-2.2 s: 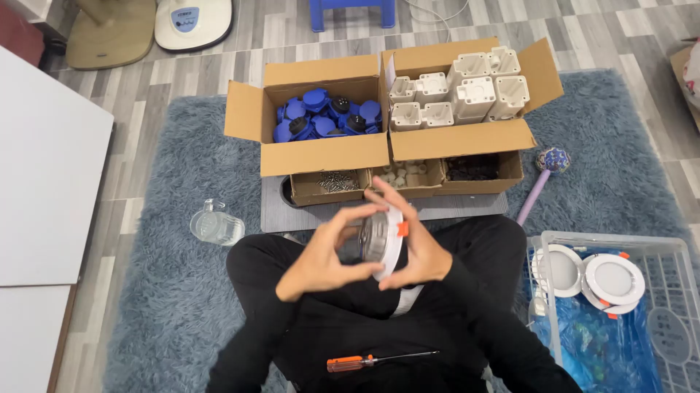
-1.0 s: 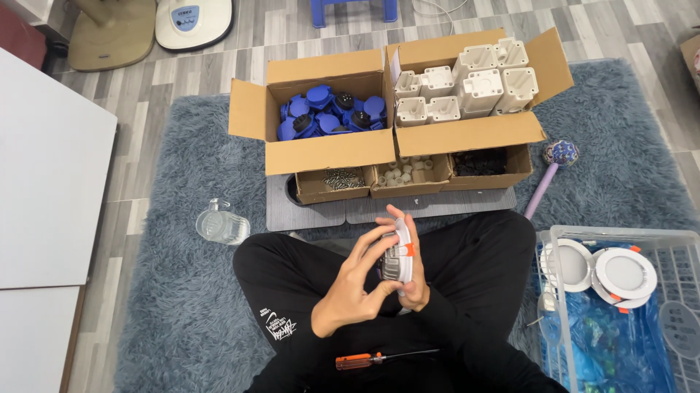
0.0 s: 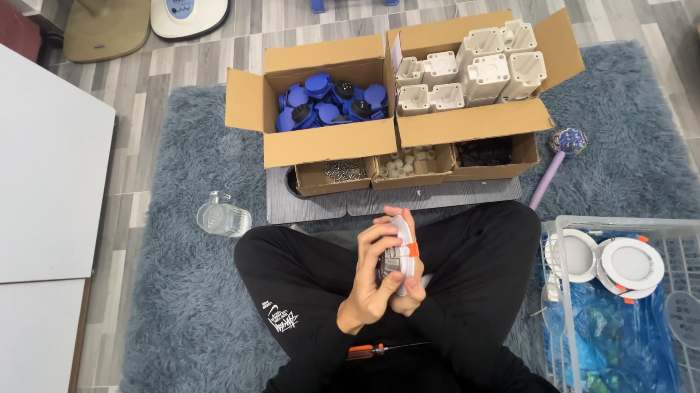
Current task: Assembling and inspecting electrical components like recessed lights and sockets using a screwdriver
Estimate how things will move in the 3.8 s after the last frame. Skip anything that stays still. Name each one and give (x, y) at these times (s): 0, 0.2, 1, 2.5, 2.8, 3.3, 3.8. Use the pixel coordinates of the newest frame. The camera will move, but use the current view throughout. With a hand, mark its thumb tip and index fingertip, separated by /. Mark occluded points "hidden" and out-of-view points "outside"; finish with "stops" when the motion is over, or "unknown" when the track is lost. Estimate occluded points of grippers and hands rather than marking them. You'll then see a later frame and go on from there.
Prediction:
round white recessed light with orange clips: (399, 254) (405, 262) (405, 250) (392, 247) (413, 259) (585, 269) (633, 278)
left hand: (405, 273)/(403, 241) (408, 284)/(408, 251) (411, 264)/(403, 226) (367, 244)/(379, 225) (404, 259)/(399, 233) (451, 314)/(452, 284) (424, 325)/(426, 306)
right hand: (406, 280)/(401, 212) (412, 287)/(403, 218) (407, 254)/(406, 204) (407, 250)/(410, 218) (433, 255)/(429, 235) (622, 277)/(626, 272) (597, 275)/(603, 271)

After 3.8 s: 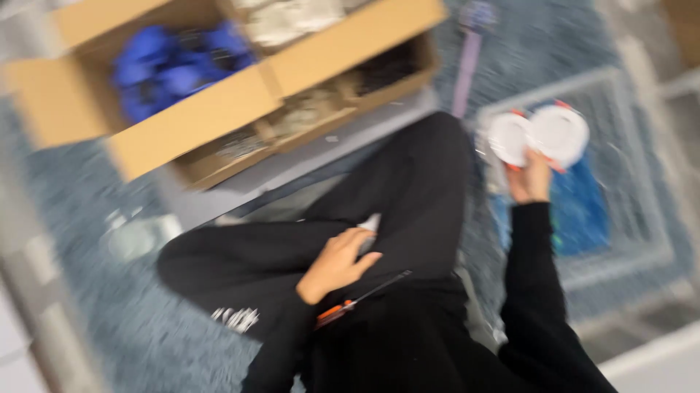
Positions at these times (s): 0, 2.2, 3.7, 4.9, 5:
thin black rubber gasket: hidden hidden hidden (368, 70) (365, 92)
left hand: (375, 256)/(374, 237) (92, 46)/(115, 37) (278, 169)/(281, 162) (287, 172)/(279, 165) (283, 173)/(276, 166)
right hand: (527, 143)/(531, 137) (400, 175)/(433, 140) (347, 64)/(370, 71) (367, 75)/(367, 60) (367, 95)/(369, 71)

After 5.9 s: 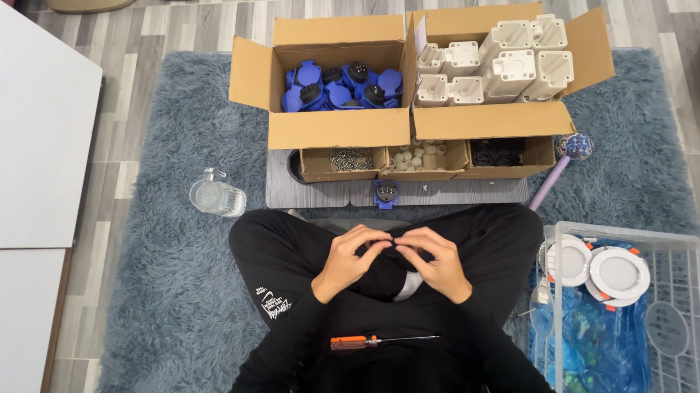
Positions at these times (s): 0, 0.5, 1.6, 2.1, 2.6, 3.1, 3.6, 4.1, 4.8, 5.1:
thin black rubber gasket: (394, 240) (397, 236) (419, 229) (409, 223) (396, 202) (394, 202) (394, 196) (394, 199) stops
left hand: (387, 242)/(390, 236) (388, 242)/(390, 235) (395, 214)/(395, 188) (397, 226)/(401, 225) (385, 205)/(387, 205) (383, 204)/(386, 204) (385, 202)/(387, 202) (387, 207)/(386, 208) (400, 217)/(379, 184) (400, 218)/(378, 185)
right hand: (399, 248)/(395, 240) (405, 245)/(403, 234) (427, 227)/(427, 222) (417, 225)/(418, 221) (408, 204)/(406, 203) (405, 202)/(403, 200) (404, 203)/(402, 201) (407, 206)/(404, 206) stops

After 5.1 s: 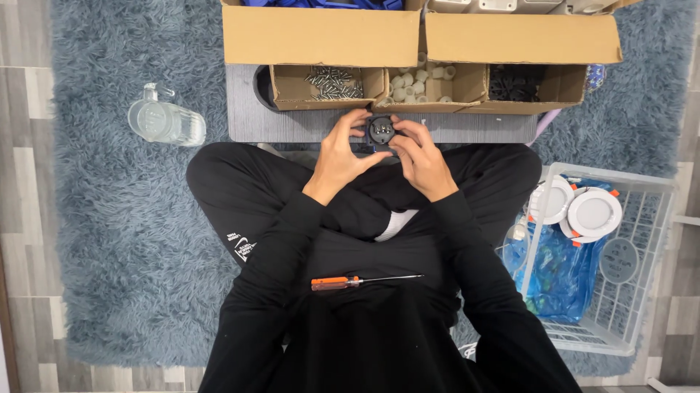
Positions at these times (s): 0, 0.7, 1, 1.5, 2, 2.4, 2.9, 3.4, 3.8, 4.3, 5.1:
blue flip-lid socket: (380, 133) (382, 134) (375, 137) (373, 143) (367, 166) (375, 184) (378, 186) (367, 202) (348, 191) (340, 178) (331, 178)
thin black rubber gasket: (381, 131) (381, 130) (374, 130) (375, 134) (365, 157) hidden hidden hidden hidden hidden hidden
white square socket housing: outside outside outside outside (431, 156) (393, 180) (393, 179) (378, 190) (360, 178) (356, 170) (349, 171)
left hand: (389, 150)/(365, 109) (387, 151)/(370, 109) (381, 152)/(366, 109) (382, 156)/(362, 118) (374, 178)/(360, 136) (381, 197)/(366, 153) (384, 200)/(368, 154) (372, 197)/(368, 154) (362, 186)/(363, 147) (361, 172)/(357, 146) (351, 167)/(347, 147)
right hand: (393, 141)/(390, 140) (486, 57)/(486, 40) outside outside (416, 172)/(438, 136) (374, 191)/(385, 164) (375, 188)/(381, 163) (359, 205)/(368, 176) (375, 185)/(382, 148) (401, 78)/(407, 81) (409, 69)/(425, 43)

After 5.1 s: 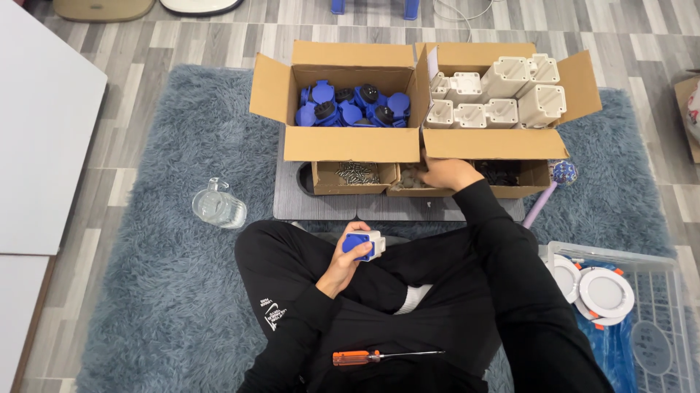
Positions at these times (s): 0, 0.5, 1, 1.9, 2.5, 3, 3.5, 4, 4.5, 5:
blue flip-lid socket: (358, 246) (359, 246) (357, 245) (353, 243) (364, 251) (388, 271) (401, 300) (395, 263) (383, 211) (389, 203)
white square socket housing: (372, 243) (373, 244) (372, 242) (370, 240) (376, 246) (389, 255) (409, 284) (402, 250) (379, 217) (384, 210)
small white cable gland: hidden (424, 170) (433, 168) (385, 242) (389, 249) hidden hidden hidden hidden hidden
left hand: (372, 243)/(368, 228) (374, 242)/(371, 228) (370, 239)/(369, 226) (366, 237)/(366, 226) (382, 254)/(376, 234) (406, 277)/(393, 247) (401, 297)/(421, 279) (411, 280)/(405, 245) (395, 233)/(385, 198) (399, 221)/(384, 190)
right hand: (415, 172)/(426, 155) (419, 173)/(423, 164) (430, 175)/(425, 163) (389, 251)/(384, 243) (389, 255)/(389, 250) (398, 248)/(392, 256) (404, 256)/(391, 267) (407, 302)/(405, 312) (386, 356)/(377, 346) (365, 365)/(363, 347)

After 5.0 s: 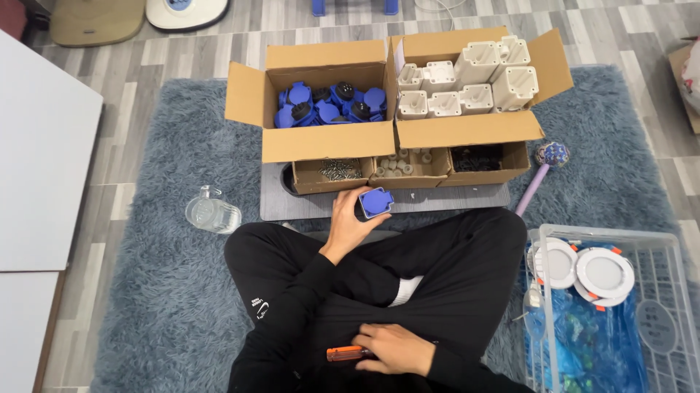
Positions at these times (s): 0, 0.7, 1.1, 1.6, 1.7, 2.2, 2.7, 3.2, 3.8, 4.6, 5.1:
orange-handled screwdriver: (367, 350) (448, 244) (394, 181) (379, 168) (381, 167) (427, 174) (439, 181) (442, 185) (441, 191) (458, 164) (433, 157)
small metal screw: hidden hidden hidden hidden hidden (344, 162) (350, 167) (348, 176) (341, 187) (379, 200) (384, 193)
left hand: (386, 219)/(369, 189) (388, 218)/(367, 188) (385, 214)/(364, 191) (391, 216)/(372, 187) (391, 217)/(372, 188) (365, 187)/(341, 163) (349, 170)/(350, 162) (341, 179)/(346, 170) (338, 186)/(344, 181) (385, 222)/(370, 187) (387, 218)/(376, 192)
right hand: (360, 363)/(359, 346) (456, 261)/(475, 243) (401, 189)/(426, 182) (380, 175)/(394, 167) (386, 176)/(394, 166) (447, 178)/(472, 173) (465, 183)/(488, 177) (472, 183)/(491, 176) (469, 193)/(488, 182) (478, 156)/(521, 119) (447, 148)/(469, 106)

